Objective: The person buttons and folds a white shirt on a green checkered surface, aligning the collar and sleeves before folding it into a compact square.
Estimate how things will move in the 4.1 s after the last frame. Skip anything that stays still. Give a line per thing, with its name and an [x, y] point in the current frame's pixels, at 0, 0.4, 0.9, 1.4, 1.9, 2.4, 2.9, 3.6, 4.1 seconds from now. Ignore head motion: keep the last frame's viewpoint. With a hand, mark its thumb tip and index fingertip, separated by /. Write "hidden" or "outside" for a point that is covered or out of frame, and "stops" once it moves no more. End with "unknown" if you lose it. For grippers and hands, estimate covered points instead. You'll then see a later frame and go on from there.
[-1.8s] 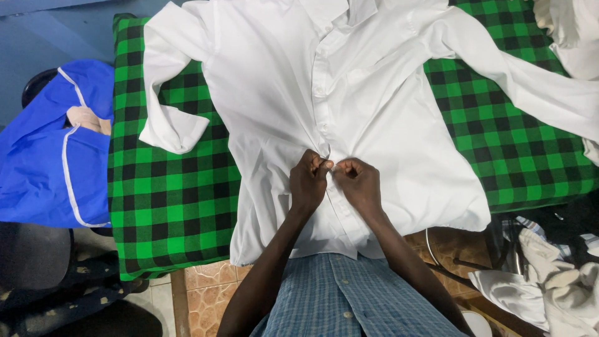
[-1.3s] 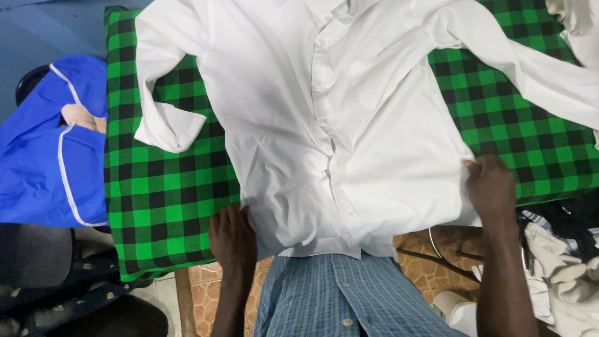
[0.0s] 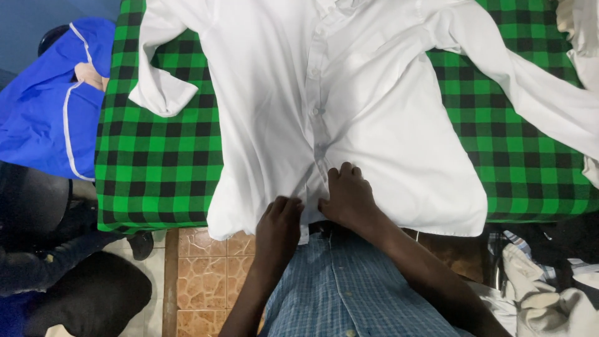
white long-sleeved button-up shirt: [323, 103] [326, 106] [321, 109] [321, 108] [317, 112] [319, 111] [317, 115] [319, 110] [322, 109]
left hand: [302, 209]/[300, 205] [308, 215]/[308, 209] [306, 192]/[294, 187] [325, 207]/[315, 203] [318, 201]/[314, 200] [323, 204]/[306, 199] [321, 202]/[305, 197] [322, 197]/[307, 202] [252, 183]/[210, 170]
right hand: [320, 200]/[335, 184] [335, 181]/[336, 183] [346, 209]/[352, 209] [330, 196]/[329, 195] [330, 203]/[327, 201] [330, 203]/[329, 199] [330, 203]/[327, 199] [328, 203]/[327, 199] [413, 163]/[453, 142]

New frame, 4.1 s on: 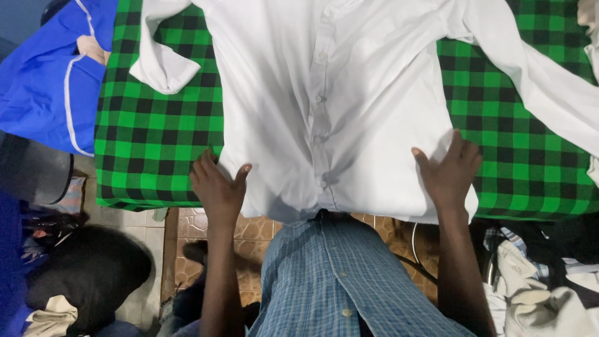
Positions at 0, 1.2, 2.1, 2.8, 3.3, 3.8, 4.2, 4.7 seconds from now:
white long-sleeved button-up shirt: [326, 94] [328, 52] [328, 54] [333, 104] [337, 121] [339, 123] [336, 102] [337, 89]
left hand: [251, 166]/[209, 151] [314, 129]/[316, 114] [266, 182]/[260, 135] [165, 241]/[180, 238] [265, 143]/[277, 143] [341, 43]/[347, 34] [343, 40]/[343, 38] [337, 18]/[335, 25]
right hand: [415, 154]/[457, 135] [324, 121]/[326, 112] [396, 161]/[386, 140] [513, 250]/[511, 225] [414, 130]/[412, 141] [359, 44]/[365, 45] [361, 28]/[372, 39] [348, 28]/[357, 28]

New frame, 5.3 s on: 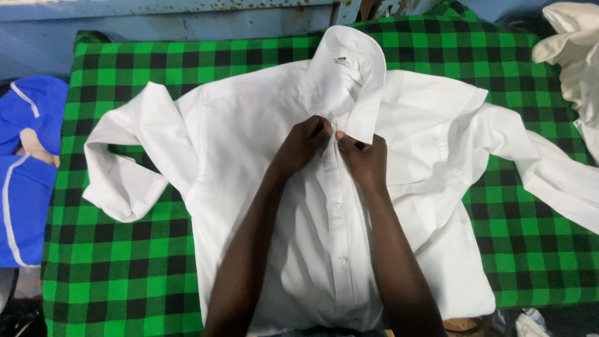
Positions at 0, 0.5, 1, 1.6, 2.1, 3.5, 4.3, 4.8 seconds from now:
white long-sleeved button-up shirt: [337, 215] [333, 209] [334, 208] [338, 206] [335, 208] [333, 204] [340, 203] [359, 221]
left hand: [327, 129]/[329, 130] [329, 128]/[330, 132] [330, 130]/[332, 133] [346, 129]/[336, 111] [328, 130]/[321, 110] [322, 125]/[309, 114] [234, 106]/[221, 85] [292, 108]/[279, 89]
right hand: [339, 135]/[342, 146] [340, 135]/[348, 136] [343, 136]/[350, 138] [343, 131]/[351, 138] [334, 132]/[346, 137] [334, 135]/[333, 129] [446, 103]/[463, 92] [492, 97]/[497, 76]

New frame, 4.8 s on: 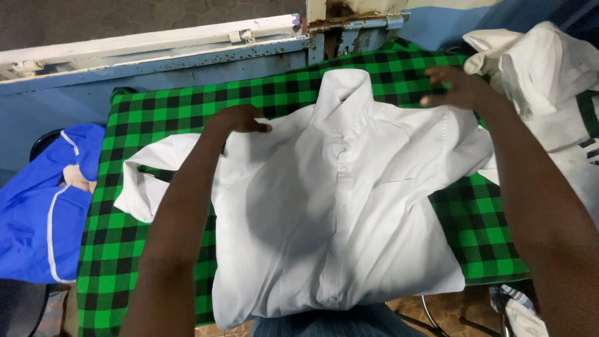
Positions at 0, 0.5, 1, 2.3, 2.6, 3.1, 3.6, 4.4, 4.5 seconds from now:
white long-sleeved button-up shirt: [337, 211] [428, 142] [426, 118] [262, 203] [257, 197] [258, 204] [245, 209] [258, 178] [258, 175]
left hand: [270, 120]/[262, 109] outside unknown

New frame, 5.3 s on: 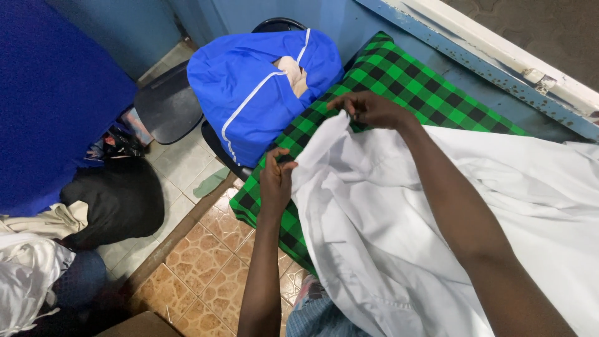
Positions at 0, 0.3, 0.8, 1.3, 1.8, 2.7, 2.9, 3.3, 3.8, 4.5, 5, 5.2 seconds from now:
white long-sleeved button-up shirt: [510, 229] [474, 240] [461, 237] [479, 238] [486, 239] [482, 235] [481, 236] [447, 244] [460, 258] [532, 241] [505, 248] [503, 250]
left hand: [290, 163]/[285, 154] [292, 186]/[291, 162] [290, 222]/[275, 221] [329, 178]/[335, 173] [330, 157]/[319, 165] [318, 146]/[312, 129] [304, 207]/[312, 172] [278, 173]/[273, 179] [384, 142]/[363, 125] [483, 42]/[481, 30] [341, 241]/[324, 240] [294, 224]/[289, 223]
right hand: [353, 121]/[353, 116] [357, 166]/[342, 168] [436, 137]/[438, 142] [344, 182]/[342, 174] [347, 182]/[348, 167] [338, 209]/[330, 201] [330, 209]/[320, 183] [356, 147]/[352, 129] outside outside outside outside

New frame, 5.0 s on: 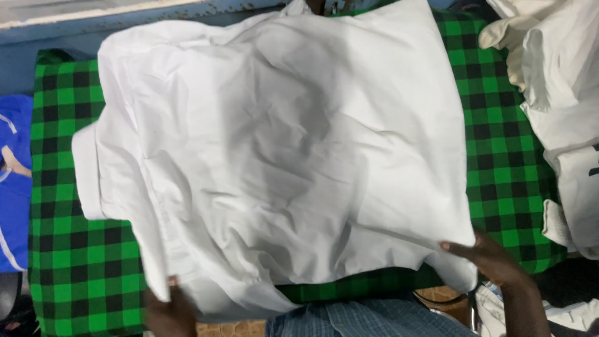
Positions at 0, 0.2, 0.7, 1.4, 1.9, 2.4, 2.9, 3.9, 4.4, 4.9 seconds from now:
white long-sleeved button-up shirt: [295, 159] [293, 164] [296, 187] [303, 196] [304, 169] [302, 161] [292, 174] [297, 154] [296, 172] [285, 177]
left hand: [171, 280]/[163, 290] [122, 307]/[123, 306] [132, 328]/[145, 332] outside [113, 224]/[129, 218] [124, 189]/[133, 187] [144, 207]/[125, 203] [294, 260]/[295, 254] [171, 297]/[172, 307] [134, 235]/[164, 218]
right hand: [448, 242]/[448, 227] [498, 244]/[520, 247] [469, 283]/[474, 271] [518, 308]/[533, 286] [485, 163]/[482, 173] [482, 201]/[483, 179] [484, 248]/[511, 246] [551, 195]/[560, 206] [281, 295]/[278, 261] [291, 300]/[270, 302]

